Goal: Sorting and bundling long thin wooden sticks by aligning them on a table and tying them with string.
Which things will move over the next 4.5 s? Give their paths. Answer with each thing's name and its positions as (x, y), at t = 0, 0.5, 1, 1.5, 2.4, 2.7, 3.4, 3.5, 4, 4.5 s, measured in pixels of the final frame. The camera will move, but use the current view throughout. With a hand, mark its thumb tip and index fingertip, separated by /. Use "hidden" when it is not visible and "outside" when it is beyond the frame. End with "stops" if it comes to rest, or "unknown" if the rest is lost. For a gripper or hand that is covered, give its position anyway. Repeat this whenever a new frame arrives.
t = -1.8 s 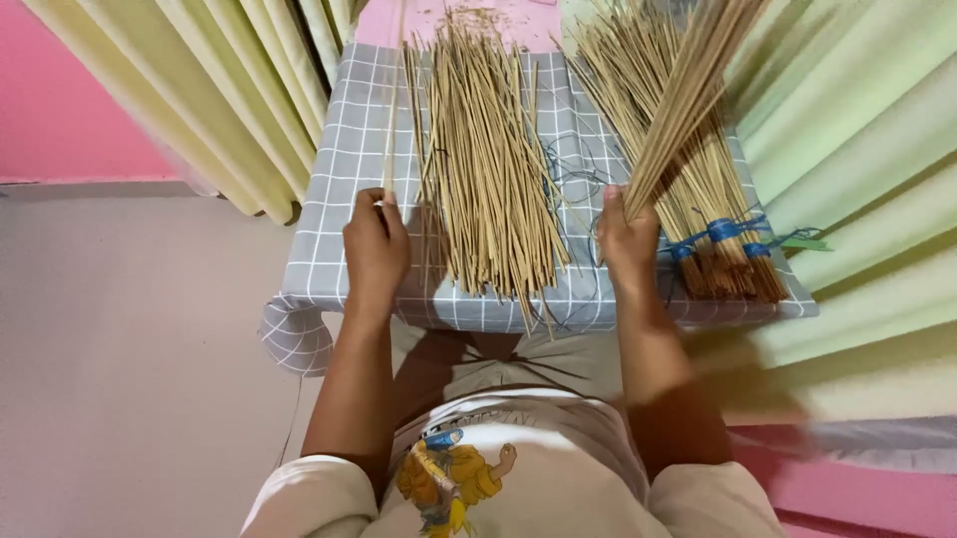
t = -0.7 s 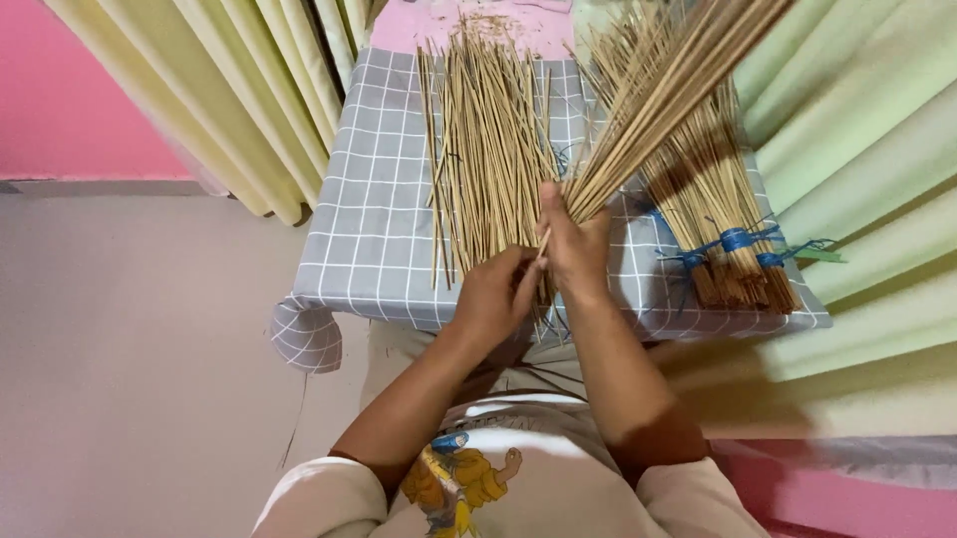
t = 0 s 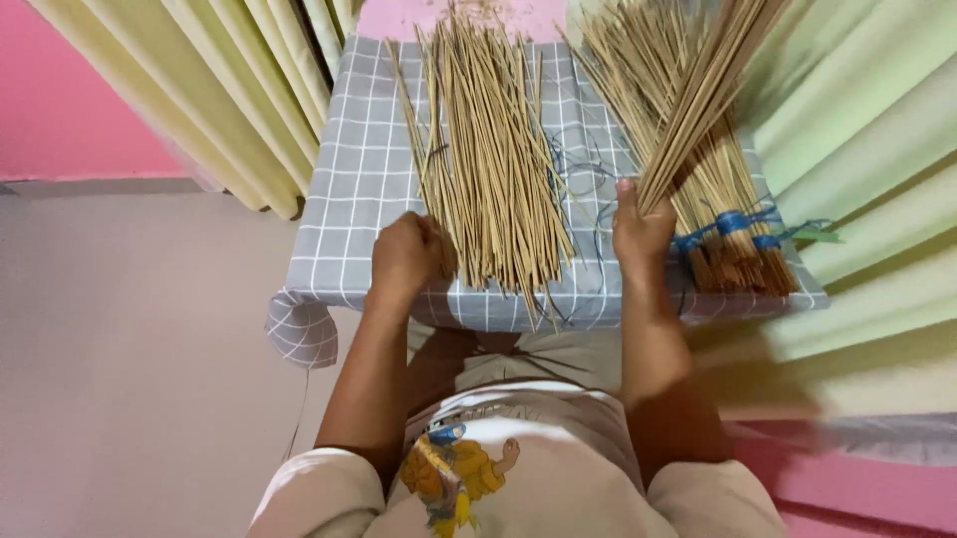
bundle of thin wooden sticks: (700, 90) (700, 86) (699, 94) (641, 90) (748, 103) (684, 90) (660, 99) (617, 115) (725, 112) (672, 123)
single thin wooden stick: (411, 131) (392, 119) (369, 104) (583, 114) hidden hidden hidden hidden hidden hidden
single thin wooden stick: hidden (421, 162) (421, 162) (421, 162) (421, 162) (421, 145) (393, 151) (410, 149) (512, 137) (602, 151)
left hand: (433, 229)/(423, 239) (416, 245)/(401, 240) (361, 210)/(366, 210) (507, 234)/(529, 226) (446, 232)/(441, 228) (419, 200)/(408, 198) (374, 214)/(377, 201) (441, 219)/(449, 203) (470, 233)/(474, 217) (507, 248)/(518, 225)
right hand: (624, 185)/(614, 194) (625, 187)/(613, 194) (627, 186)/(617, 193) (521, 202)/(519, 212) (623, 164)/(634, 163) (613, 184)/(605, 203) (569, 192)/(562, 198) (528, 188)/(521, 179) (598, 170)/(582, 175) (555, 194)/(546, 196)

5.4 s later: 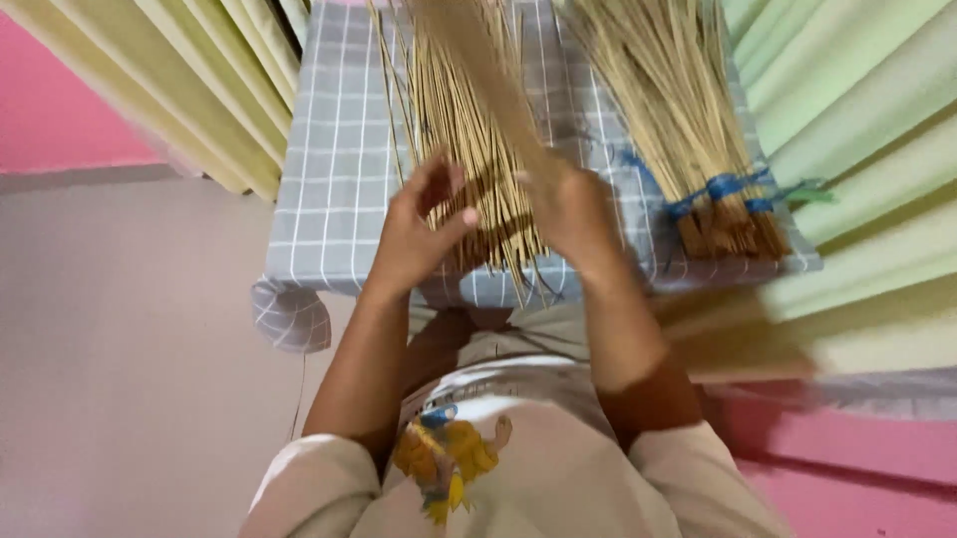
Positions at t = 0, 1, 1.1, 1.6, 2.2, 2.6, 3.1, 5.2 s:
bundle of thin wooden sticks: (481, 75) (212, 188) (214, 184) (201, 194) (233, 204) (266, 176) (287, 185) (253, 110)
left hand: (483, 214)/(444, 149) (311, 149)/(349, 186) (309, 148)/(343, 183) (309, 161)/(342, 199) (378, 188)/(392, 235) (454, 223)/(437, 200) (441, 179)/(446, 185) (419, 95)/(419, 96)
right hand: (514, 182)/(531, 192) (456, 277)/(483, 186) (419, 234)/(450, 151) (426, 242)/(416, 183) (454, 242)/(451, 231) (472, 245)/(476, 234) (499, 174)/(484, 175) (512, 77)/(511, 85)

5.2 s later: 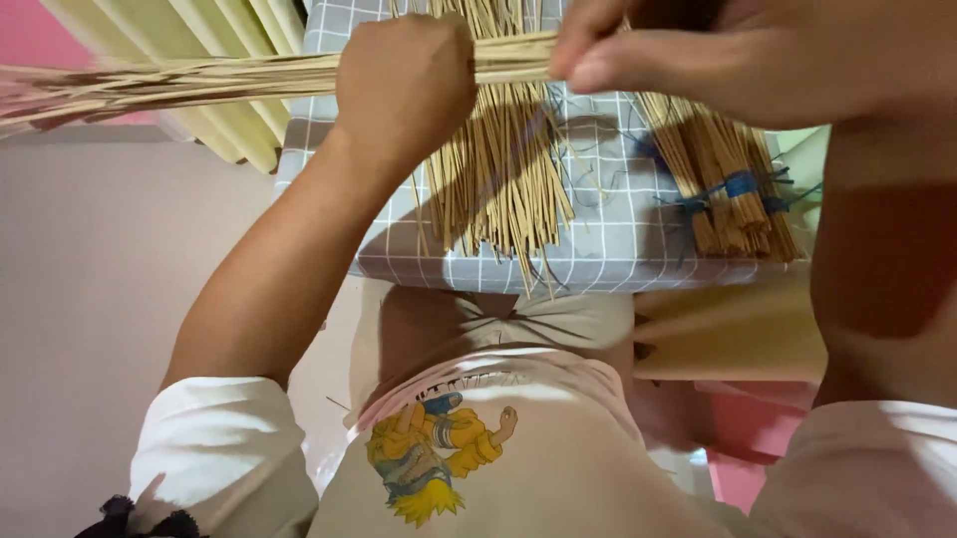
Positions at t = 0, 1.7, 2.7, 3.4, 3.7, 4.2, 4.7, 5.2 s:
bundle of thin wooden sticks: (262, 78) (373, 123) (353, 121) (288, 54) (352, 136) (272, 118) (327, 150) (339, 191)
blue string: hidden (485, 266) (453, 260) (430, 121) (509, 241) (454, 141) (454, 223) (518, 241)
left hand: (437, 71)/(436, 72) (543, 156)/(518, 168) (503, 152)/(488, 161) (460, 12)/(453, 66) (536, 192)/(517, 199) (474, 68)/(460, 112) (488, 129)/(480, 157) (543, 189)/(511, 209)

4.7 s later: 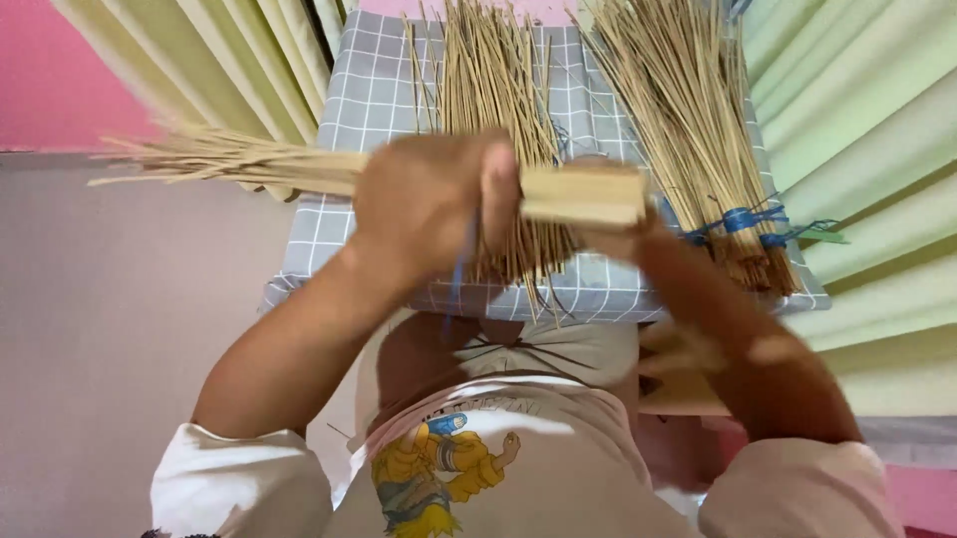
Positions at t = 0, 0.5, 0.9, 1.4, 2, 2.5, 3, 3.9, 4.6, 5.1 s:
bundle of thin wooden sticks: (359, 176) (375, 216) (356, 253) (360, 177) (525, 130) (527, 156) (493, 177) (492, 190) stops
blue string: (468, 247) (527, 265) (475, 237) (547, 275) (580, 275) (565, 267) (539, 269) (528, 282) (516, 279) (515, 285)
left hand: (504, 162)/(494, 186) (551, 218)/(521, 236) (495, 189)/(474, 225) (536, 245)/(529, 240) (617, 271)/(602, 257) (564, 267)/(570, 256) (538, 253)/(540, 241) (525, 271)/(532, 270) (510, 280)/(522, 267) (507, 267)/(513, 253)
right hand: (547, 223)/(541, 212) (609, 224)/(605, 222) (515, 258)/(522, 264) (565, 266)/(557, 273) (607, 271)/(588, 273) (595, 277)/(576, 261) (550, 256)/(557, 236) (536, 266)/(532, 262) (535, 274)/(525, 274) (538, 270)/(532, 269)

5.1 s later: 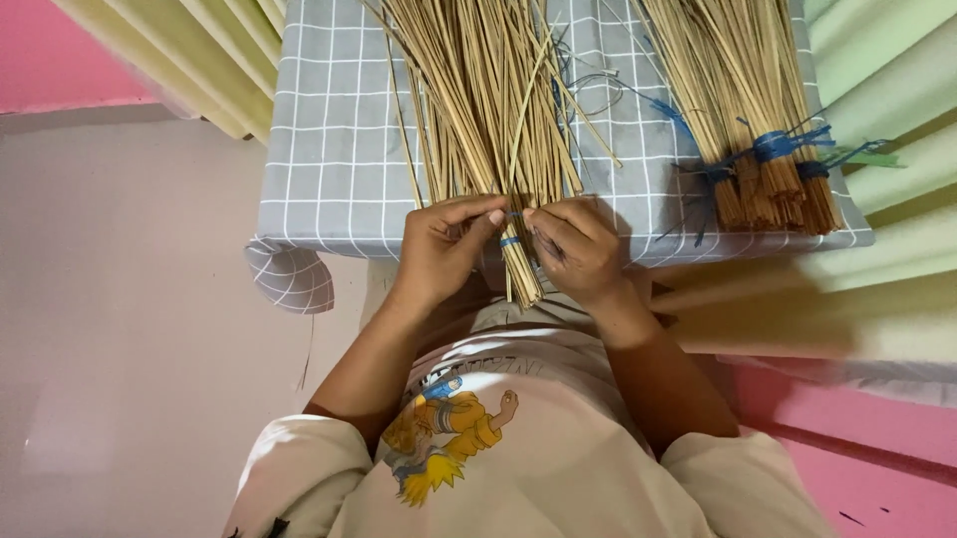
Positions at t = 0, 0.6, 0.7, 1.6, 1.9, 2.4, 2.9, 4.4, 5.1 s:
bundle of thin wooden sticks: (459, 127) (459, 127) (459, 127) (452, 102) (509, 93) (491, 90) (433, 95) (664, 58) (648, 59)
pile of loose wooden sticks: (499, 97) (499, 97) (499, 97) (499, 97) (499, 97) (499, 97) (499, 97) (499, 97) (464, 69)
blue string: (510, 235) (515, 225) (512, 222) (519, 226) (587, 227) (576, 238) (543, 270) hidden (681, 156)
left hand: (500, 214)/(506, 198) (446, 215)/(453, 206) (440, 212)/(446, 206) (455, 231)/(454, 217) (453, 229)/(453, 222) (488, 115)/(550, 128) (464, 83)/(496, 74) (388, 88)/(394, 105) (459, 63)/(424, 82)
right hand: (535, 216)/(527, 215) (581, 215)/(569, 217) (591, 215)/(577, 217) (519, 271)/(512, 239) (612, 273)/(599, 250) (614, 283)/(617, 258) (578, 322)/(575, 315) (644, 194)/(643, 176) (474, 135)/(509, 110)

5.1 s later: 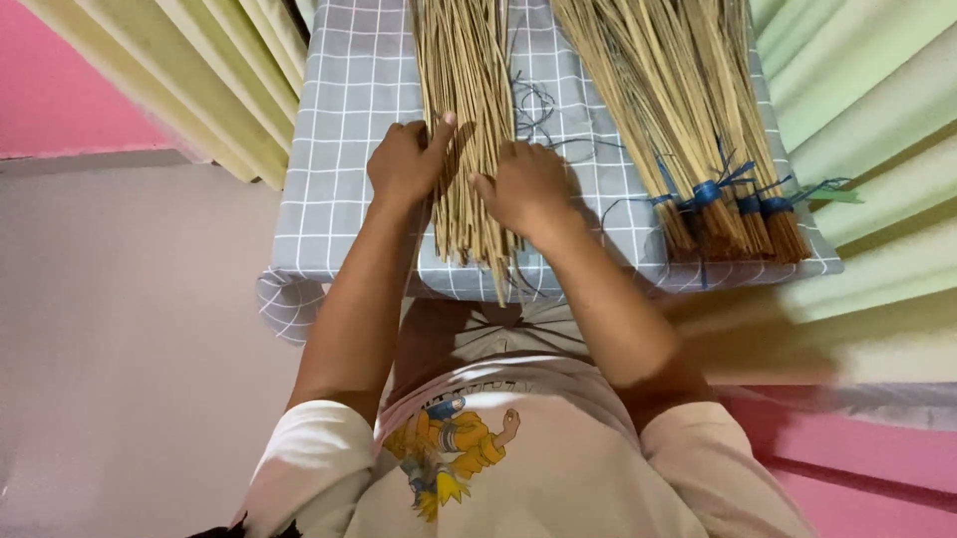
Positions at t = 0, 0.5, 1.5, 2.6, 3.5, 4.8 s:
pile of loose wooden sticks: (467, 127) (458, 128) (463, 132) (463, 132) (463, 132) (455, 172)
left hand: (460, 121)/(428, 136) (448, 132)/(412, 125) (431, 141)/(415, 125) (433, 143)/(415, 126) (426, 145)/(409, 125) (433, 149)/(422, 159)
right hand: (474, 182)/(505, 161) (520, 171)/(522, 147) (550, 180)/(549, 177) (549, 182)/(547, 181) (550, 182)/(547, 180) (475, 192)/(476, 174)

